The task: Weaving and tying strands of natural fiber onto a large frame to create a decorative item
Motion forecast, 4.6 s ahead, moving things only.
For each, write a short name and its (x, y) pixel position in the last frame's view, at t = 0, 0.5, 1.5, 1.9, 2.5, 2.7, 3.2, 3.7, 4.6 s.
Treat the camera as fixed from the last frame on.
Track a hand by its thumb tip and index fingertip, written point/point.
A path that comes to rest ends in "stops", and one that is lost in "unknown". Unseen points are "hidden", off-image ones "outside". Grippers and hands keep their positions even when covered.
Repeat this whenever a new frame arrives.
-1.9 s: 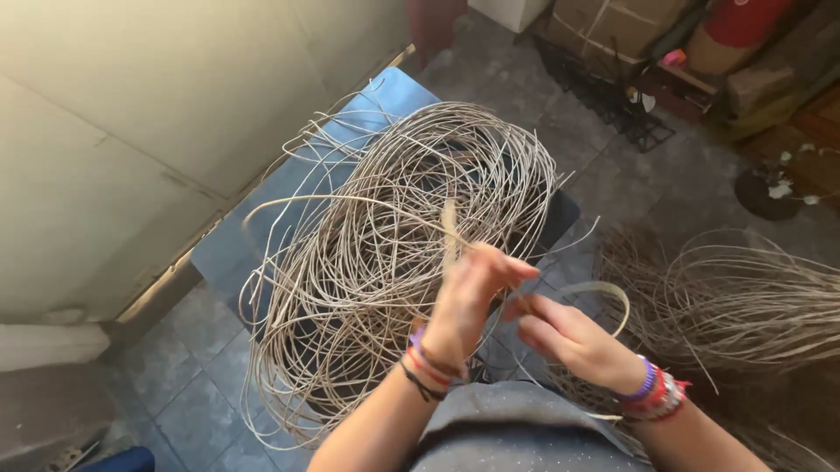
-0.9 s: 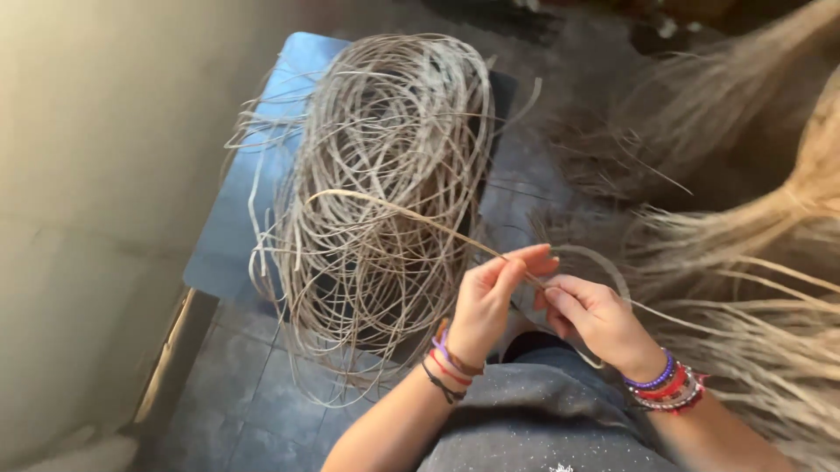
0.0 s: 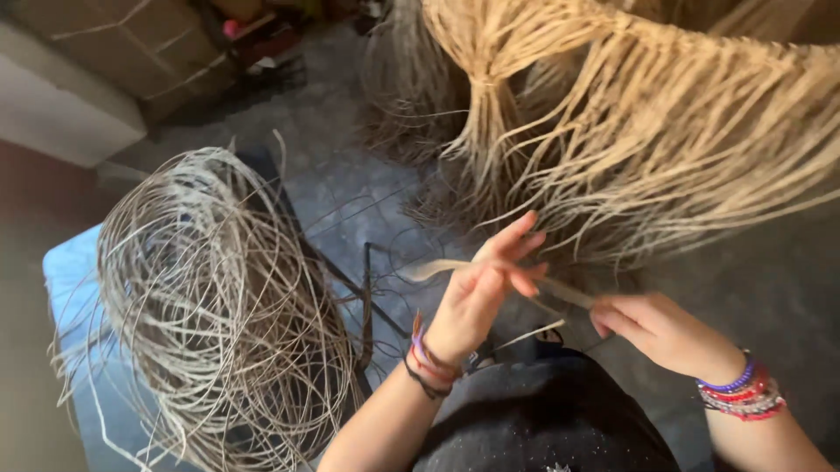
long tan fiber strand: (545, 285) (755, 268) outside outside outside outside (839, 311) (824, 310) outside
left hand: (502, 280)/(535, 301) (719, 387)/(703, 402) outside outside outside (725, 288)/(731, 275) (744, 324)/(744, 325) (768, 336)/(756, 293) outside
right hand: (598, 311)/(606, 337) (742, 282)/(691, 271) outside outside outside outside outside outside outside

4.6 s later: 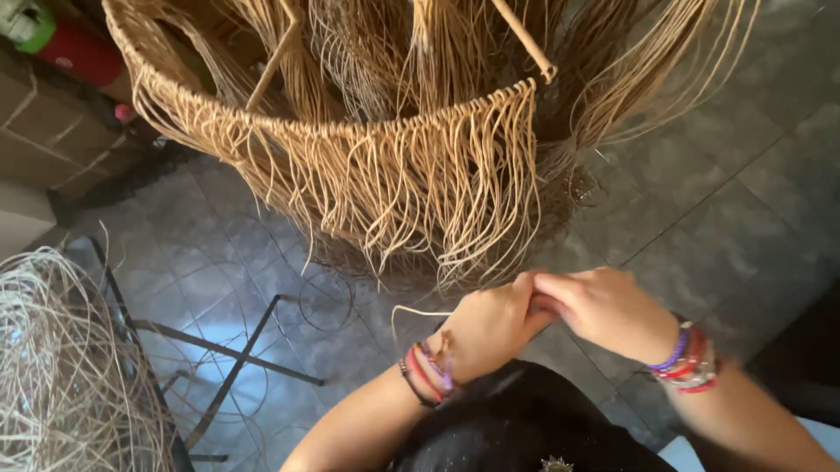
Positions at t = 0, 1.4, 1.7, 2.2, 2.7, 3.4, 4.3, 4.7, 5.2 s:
long tan fiber strand: (532, 299) (543, 121) (561, 137) (487, 111) (496, 125) (471, 96) (497, 158) (516, 136) (527, 133)
left hand: (552, 326)/(537, 277) (527, 117)/(513, 121) (520, 124)/(507, 106) (565, 149)/(517, 112) (549, 146)/(512, 131) (540, 100)/(529, 108) (467, 181)/(455, 195) (444, 142)/(451, 136) (418, 166)/(406, 141)
right hand: (543, 307)/(542, 302) (563, 107)/(575, 103) (576, 114)/(581, 113) (525, 85)/(518, 90) (520, 112)/(518, 102) (554, 150)/(559, 138) (540, 160)/(527, 164) (544, 148)/(525, 169) (551, 148)/(529, 167)

